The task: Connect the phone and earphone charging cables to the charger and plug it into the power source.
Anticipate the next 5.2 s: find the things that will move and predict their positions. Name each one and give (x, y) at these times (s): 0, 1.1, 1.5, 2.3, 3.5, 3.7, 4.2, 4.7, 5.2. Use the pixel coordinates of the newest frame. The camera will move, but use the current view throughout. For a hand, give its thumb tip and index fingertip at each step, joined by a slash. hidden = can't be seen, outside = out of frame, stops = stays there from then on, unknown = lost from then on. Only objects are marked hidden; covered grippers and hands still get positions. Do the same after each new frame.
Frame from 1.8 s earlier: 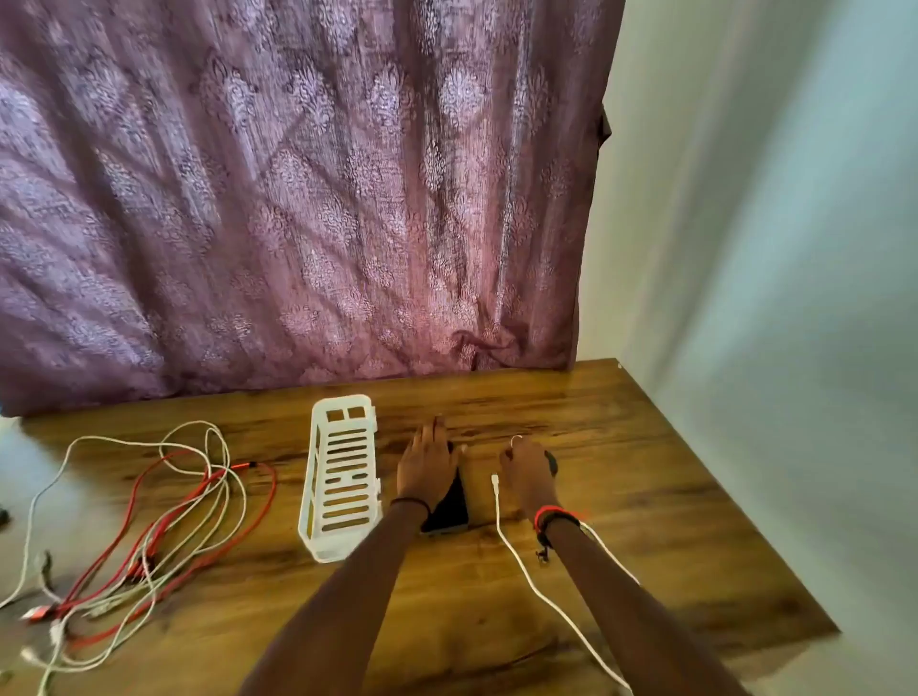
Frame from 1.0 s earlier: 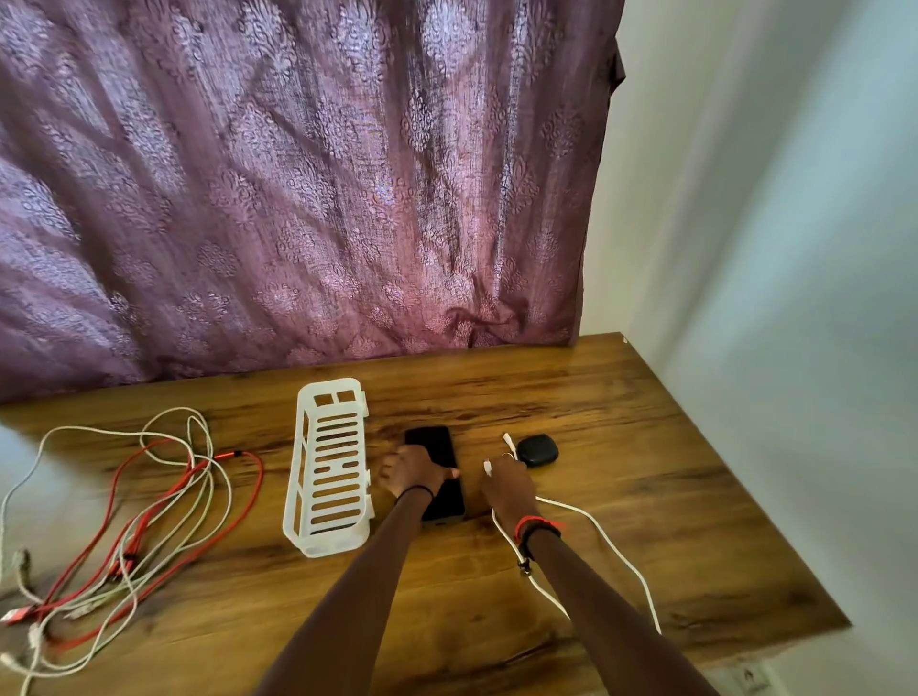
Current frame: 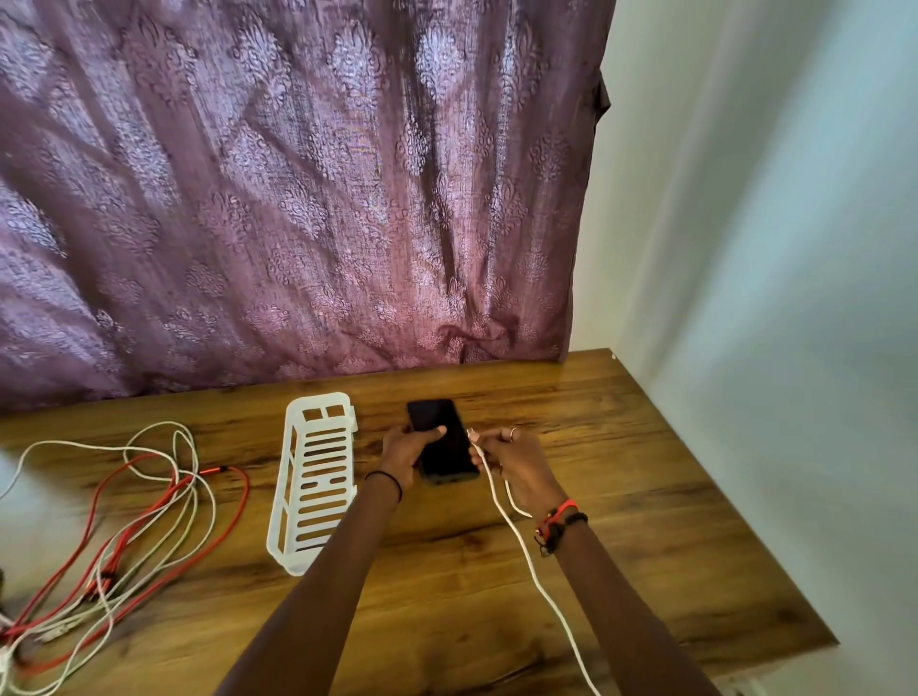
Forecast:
black smartphone: (443, 441) (434, 377) (434, 370) (436, 400) (440, 485) (443, 489) (451, 500) stops
black earphone case: (525, 466) (525, 466) (525, 466) (525, 466) (525, 466) (525, 466) (525, 466) (532, 461) (542, 457)
white phone charging cable: (535, 578) (523, 581) (517, 582) (506, 585) (440, 605) (453, 608) stops
white earphone charging cable: (514, 505) (514, 505) (514, 505) (514, 505) (514, 505) (598, 553) (543, 432) (579, 484) (585, 489)
left hand: (453, 430)/(433, 429) (438, 365)/(429, 364) (436, 359)/(419, 355) (440, 391)/(424, 383) (449, 477)/(432, 471) (448, 482)/(423, 467) (455, 456)/(437, 447) (530, 453)/(518, 456) (545, 473)/(529, 454)
right hand: (470, 434)/(471, 443) (459, 412)/(459, 419) (460, 410)/(469, 414) (505, 432)/(503, 446) (509, 488)/(512, 486) (510, 487)/(515, 489) (548, 444)/(547, 443) (570, 443)/(563, 446) (565, 449)/(565, 451)

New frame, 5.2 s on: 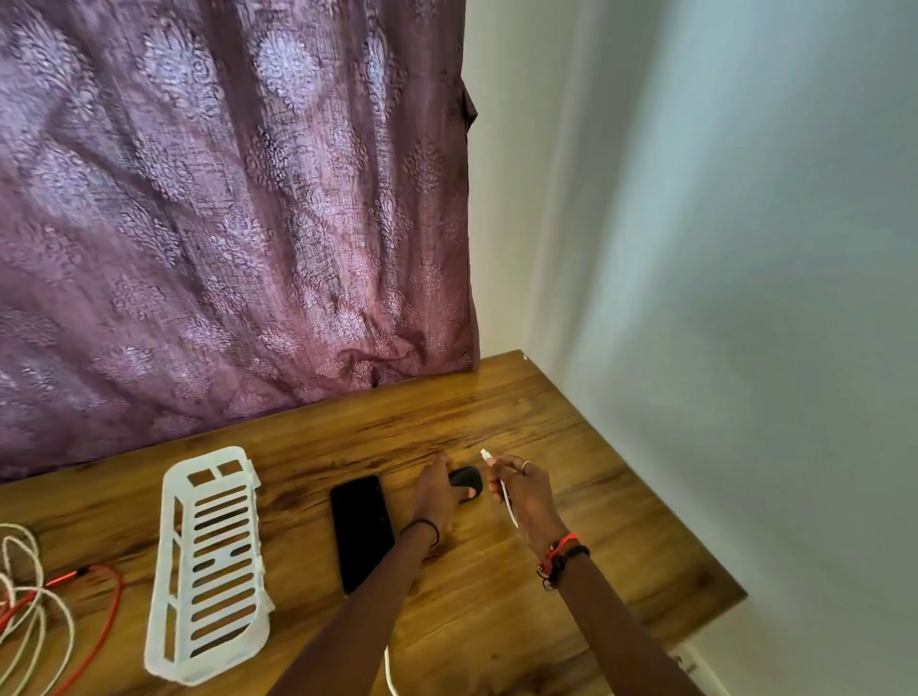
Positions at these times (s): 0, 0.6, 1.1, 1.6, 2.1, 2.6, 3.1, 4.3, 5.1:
black earphone case: (465, 481) (465, 403) (491, 352) (489, 353) (498, 350) (494, 354) (481, 419) (459, 498) (459, 499)
white earphone charging cable: (509, 509) (642, 616) outside outside outside (637, 647) (554, 599) (513, 615) outside
left hand: (472, 491)/(454, 475) (458, 392)/(459, 401) (477, 342)/(484, 352) (477, 343)/(486, 353) (496, 345)/(485, 337) (494, 349)/(482, 338) (487, 414)/(469, 400) (451, 517)/(442, 511) (518, 534)/(511, 519)
right hand: (488, 464)/(488, 466) (513, 399)/(513, 406) (505, 367)/(504, 370) (502, 371)/(502, 375) (517, 375)/(516, 375) (513, 377)/(512, 380) (494, 405)/(494, 405) (475, 507)/(480, 503) (584, 590)/(585, 595)

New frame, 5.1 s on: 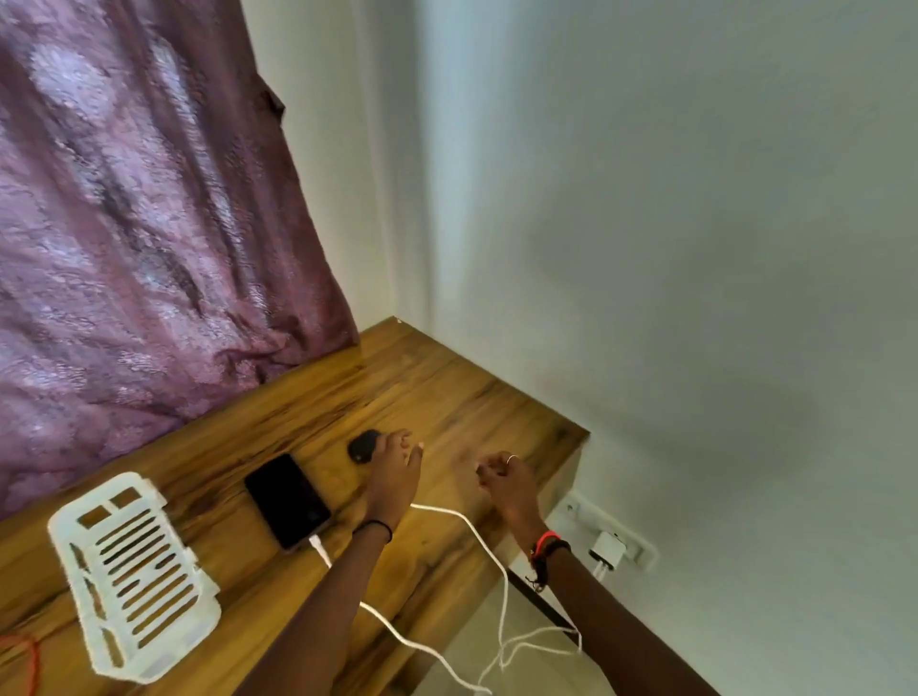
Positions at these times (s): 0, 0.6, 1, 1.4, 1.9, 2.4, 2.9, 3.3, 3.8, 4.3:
left hand: (419, 446)/(413, 439) (524, 472)/(519, 464) (530, 447)/(524, 437) (531, 447)/(526, 438) (532, 447)/(527, 437) (528, 440)/(524, 428) (398, 452)/(393, 440) (292, 484)/(287, 473) (258, 503)/(239, 508) (252, 521)/(258, 516)
right hand: (478, 468)/(479, 470) (624, 566)/(626, 577) (640, 583)/(635, 585) (629, 571)/(627, 560) (625, 566)/(623, 558) (608, 521)/(601, 511) (502, 458)/(500, 447) (374, 477)/(357, 473) (317, 472)/(318, 470) (311, 472)/(310, 479)

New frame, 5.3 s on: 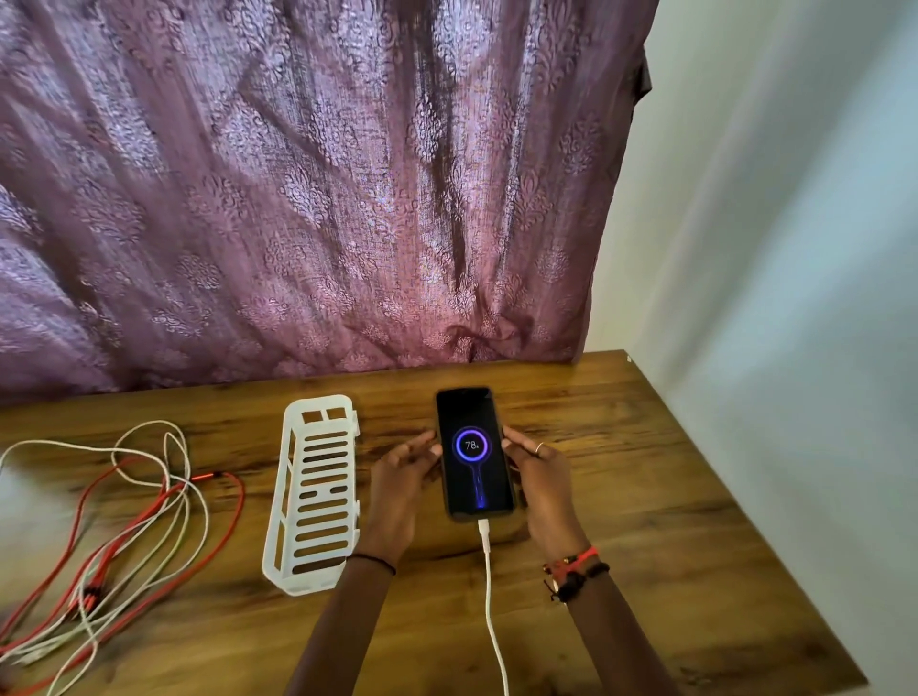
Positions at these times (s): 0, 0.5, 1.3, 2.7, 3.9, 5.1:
black smartphone: (473, 452) (512, 411) (553, 396) (476, 503) (469, 534) (499, 538)
white phone charging cable: (488, 614) (517, 605) (571, 649) (489, 652) (483, 662) (540, 617)
white earphone charging cable: outside outside outside outside outside (564, 602)
left hand: (439, 450)/(434, 432) (464, 403)/(465, 378) (482, 380)/(484, 347) (439, 495)/(436, 479) (434, 529)/(429, 516) (536, 501)/(530, 472)
right hand: (503, 443)/(499, 428) (548, 404)/(545, 385) (592, 382)/(587, 354) (501, 491)/(498, 478) (495, 521)/(494, 508) (558, 507)/(557, 476)

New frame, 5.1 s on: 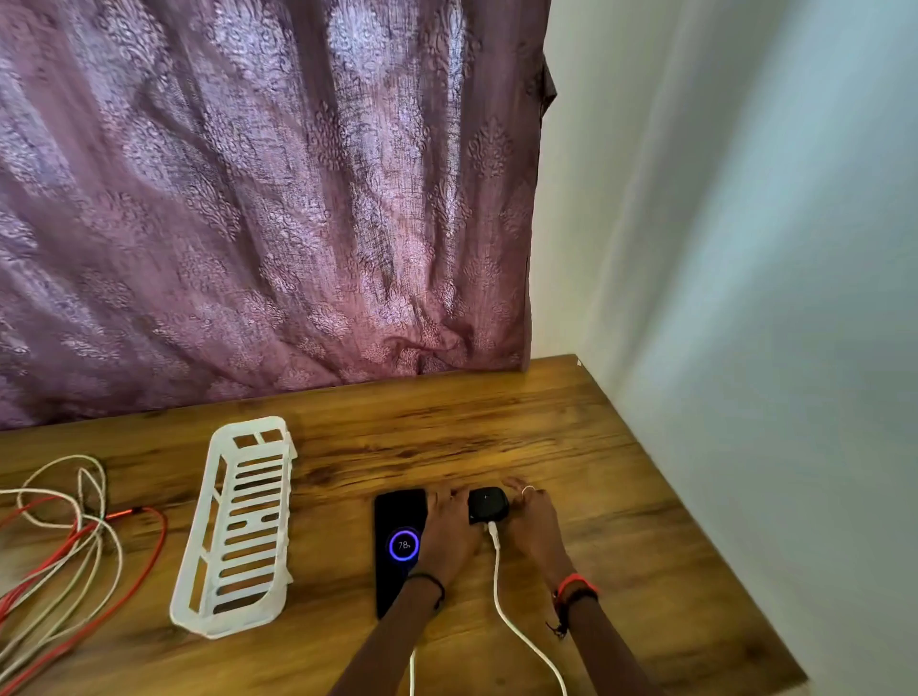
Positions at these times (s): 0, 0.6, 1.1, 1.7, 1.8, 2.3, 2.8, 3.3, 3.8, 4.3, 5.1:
black earphone case: (488, 504) (498, 469) (537, 397) (596, 328) (600, 322) (599, 321) (563, 351) (524, 414) (503, 473) (493, 510) (493, 519)
white earphone charging cable: (505, 620) (513, 593) (558, 560) (652, 573) (662, 576) (656, 566) (592, 549) (537, 562) (512, 599) (496, 615) (501, 620)
left hand: (479, 514)/(474, 484) (492, 488)/(481, 451) (536, 426)/(521, 368) (570, 376)/(554, 292) (573, 372)/(558, 286) (570, 368)/(557, 281) (548, 389)/(531, 319) (523, 443)/(502, 389) (501, 497)/(486, 454) (494, 533)/(479, 493) (490, 537)/(475, 500)
right hand: (503, 519)/(503, 486) (508, 498)/(515, 464) (548, 423)/(558, 370) (606, 363)/(650, 293) (611, 356)/(659, 287) (607, 354)/(653, 286) (574, 378)/(604, 317) (540, 442)/(544, 389) (518, 501)/(519, 459) (505, 539)/(514, 500) (521, 543)/(510, 507)

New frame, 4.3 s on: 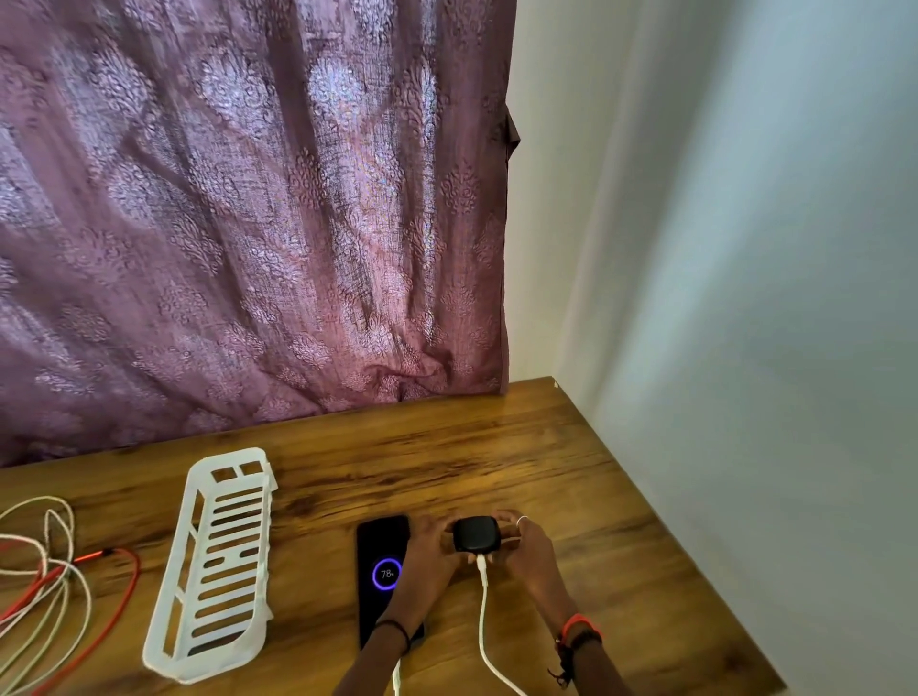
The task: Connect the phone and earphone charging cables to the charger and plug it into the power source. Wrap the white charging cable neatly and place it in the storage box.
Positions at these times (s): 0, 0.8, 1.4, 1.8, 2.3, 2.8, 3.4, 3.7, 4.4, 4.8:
white earphone charging cable: (480, 639) (485, 644) (468, 617) (468, 617) (468, 617) (468, 617) (468, 617) (468, 617) hidden hidden
white slotted storage box: (215, 563) (215, 563) (215, 563) (208, 562) (199, 586) (210, 567) (153, 570) stops
loose white charging cable: (21, 538) (21, 538) (21, 538) (21, 538) (21, 538) (21, 538) (21, 538) outside outside outside
left hand: (477, 556)/(461, 517) (474, 561)/(458, 524) (307, 499)/(306, 478) (169, 605)/(174, 585) (186, 631)/(207, 595) (201, 605)/(215, 572) outside outside outside outside
right hand: (489, 563)/(497, 523) (505, 566)/(492, 530) (405, 509)/(394, 490) (256, 565)/(270, 537) (269, 595)/(272, 570) (282, 581)/(293, 570) (121, 530)/(103, 500) (49, 539)/(28, 519) outside outside

